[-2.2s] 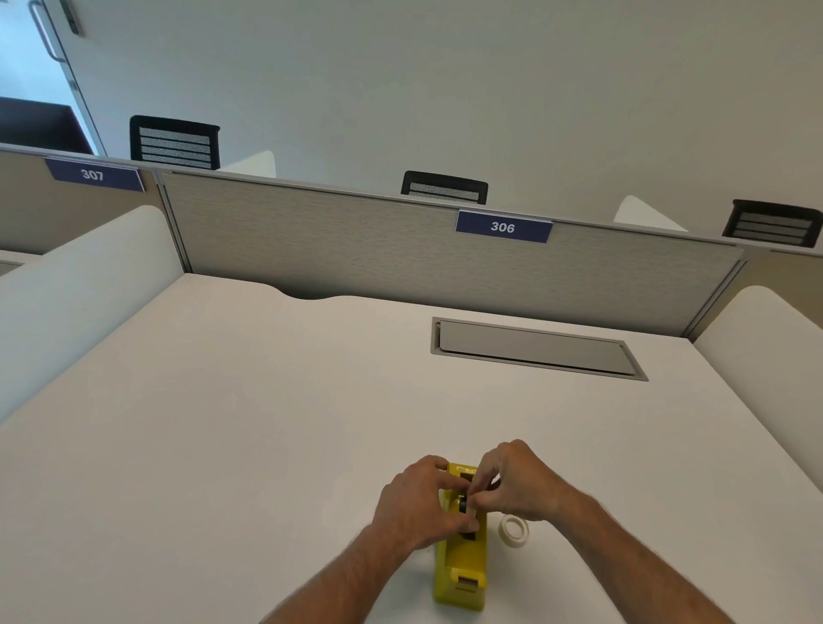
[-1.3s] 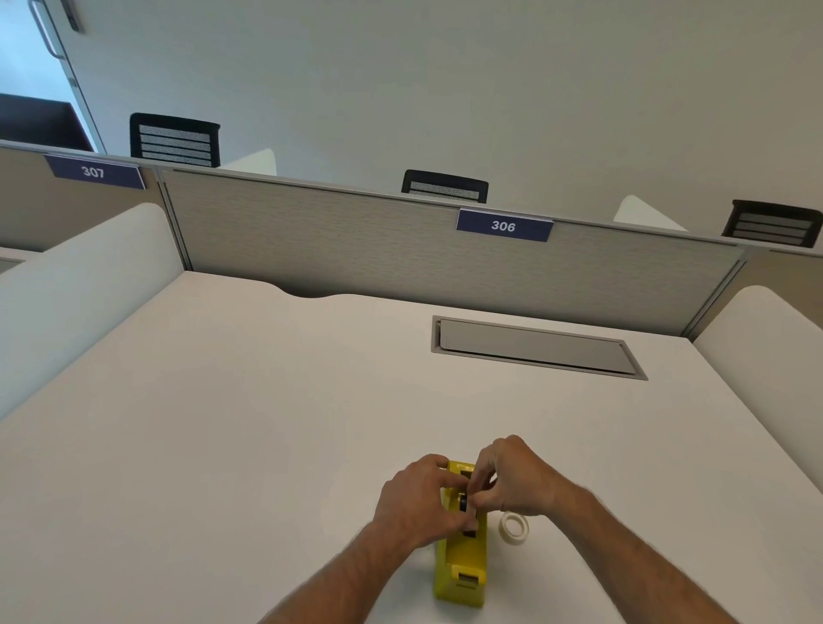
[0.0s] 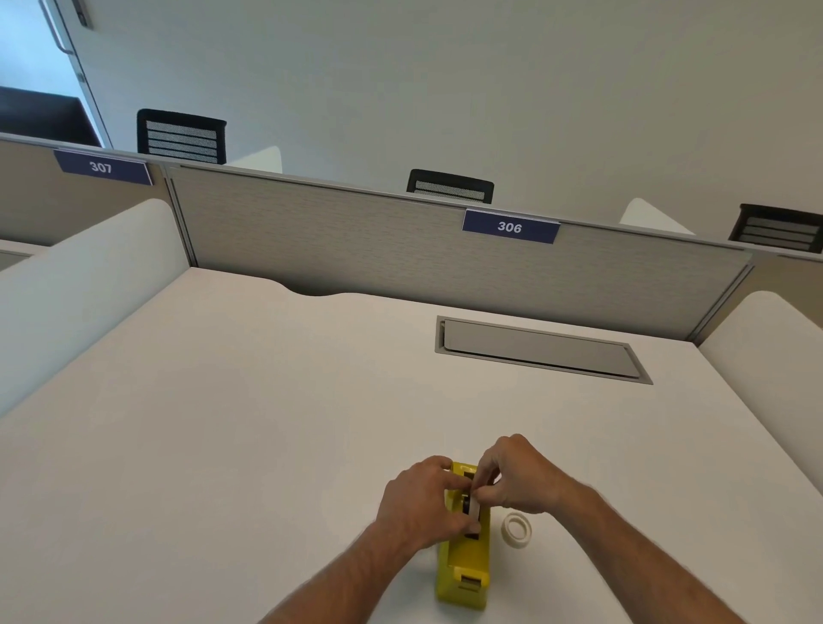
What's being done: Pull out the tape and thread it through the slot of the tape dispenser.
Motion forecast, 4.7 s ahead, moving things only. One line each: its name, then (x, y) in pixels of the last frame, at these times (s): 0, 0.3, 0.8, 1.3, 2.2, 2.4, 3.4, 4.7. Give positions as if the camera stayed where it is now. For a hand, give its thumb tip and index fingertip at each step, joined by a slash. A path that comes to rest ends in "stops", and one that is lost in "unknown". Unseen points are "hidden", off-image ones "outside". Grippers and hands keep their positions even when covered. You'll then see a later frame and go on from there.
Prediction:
right hand: (476, 497)/(470, 493) (474, 501)/(467, 495) (473, 500)/(467, 494) (473, 496)/(466, 492) (471, 489)/(471, 491) (471, 485)/(471, 487) (504, 452)/(495, 452) (474, 503)/(463, 499)

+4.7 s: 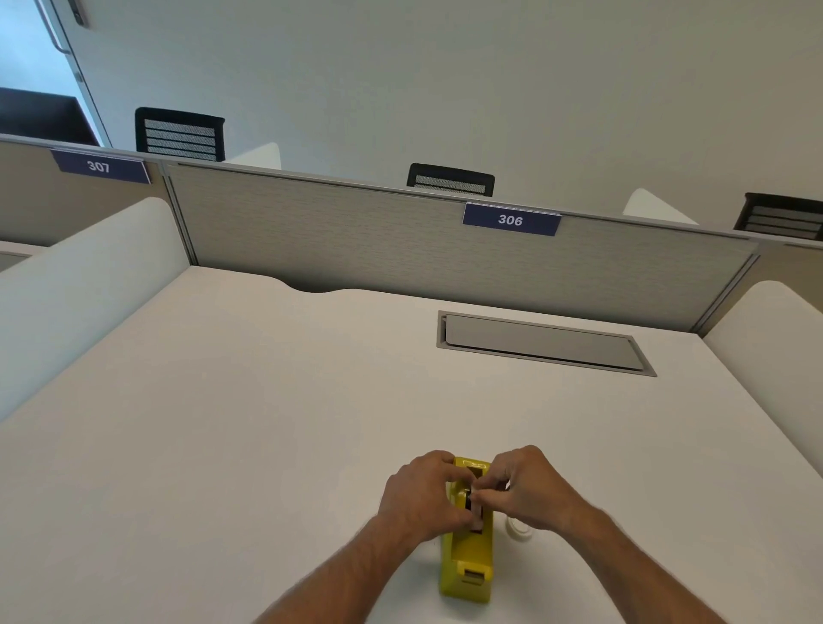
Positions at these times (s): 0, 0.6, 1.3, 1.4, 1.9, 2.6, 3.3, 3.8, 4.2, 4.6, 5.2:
right hand: (476, 497)/(465, 494) (479, 488)/(471, 488) (476, 504)/(474, 497) (476, 511)/(476, 500) (476, 498)/(470, 496) (470, 515)/(487, 503) (473, 512)/(486, 502) (476, 500)/(478, 498) stops

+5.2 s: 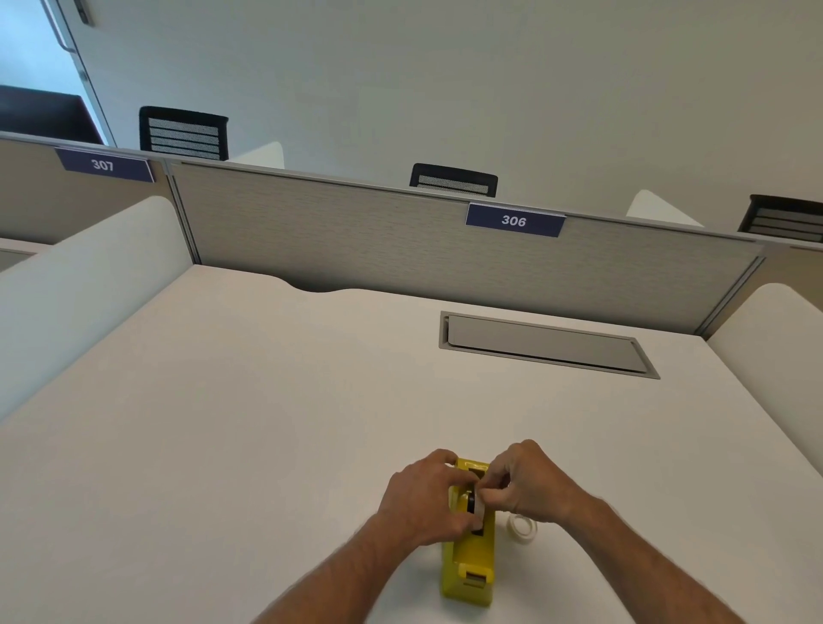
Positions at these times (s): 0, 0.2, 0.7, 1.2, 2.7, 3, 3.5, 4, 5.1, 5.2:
right hand: (482, 499)/(475, 497) (482, 495)/(475, 492) (479, 500)/(476, 496) (479, 499)/(477, 498) (477, 500)/(478, 500) (477, 520)/(481, 501) (479, 506)/(477, 501) (477, 513)/(479, 497) (476, 521)/(480, 499) (474, 525)/(480, 501)

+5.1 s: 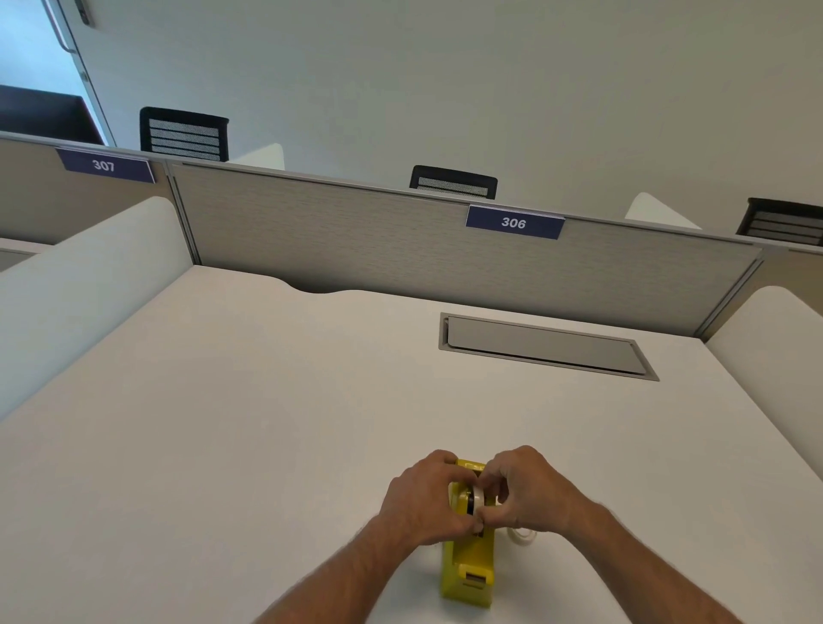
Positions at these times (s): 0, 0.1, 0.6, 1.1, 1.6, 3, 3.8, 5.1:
right hand: (476, 522)/(480, 500) (474, 526)/(480, 502) (479, 502)/(475, 498) (478, 520)/(481, 501) (479, 505)/(476, 499) (477, 509)/(476, 494) (474, 514)/(471, 498) (483, 500)/(473, 497)

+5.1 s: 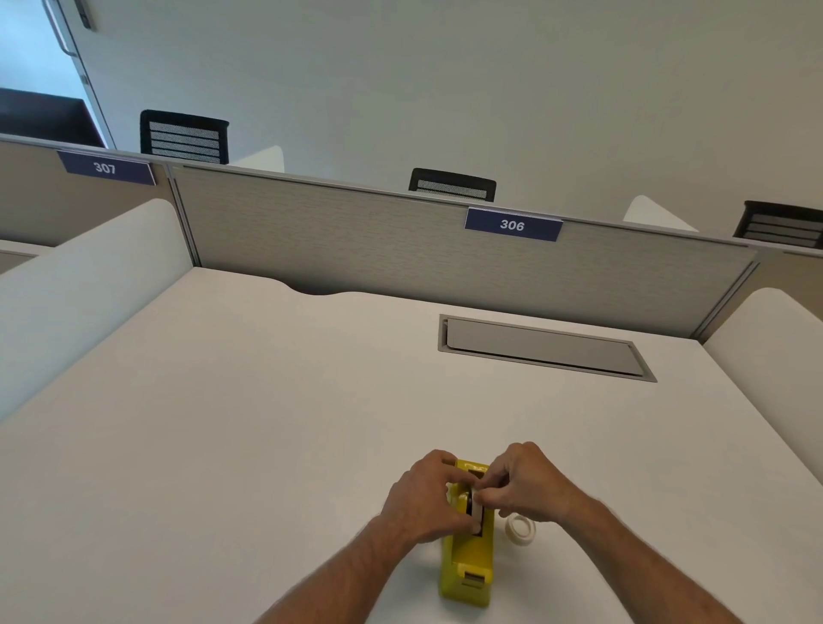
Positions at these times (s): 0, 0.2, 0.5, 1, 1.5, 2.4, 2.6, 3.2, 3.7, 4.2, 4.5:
right hand: (482, 499)/(473, 497) (483, 494)/(476, 497) (479, 507)/(478, 504) (483, 512)/(485, 507) (473, 520)/(490, 507) (477, 510)/(482, 503) (478, 505)/(483, 501) (479, 487)/(478, 493) (475, 494)/(475, 491) (477, 489)/(475, 487) (478, 509)/(481, 494)

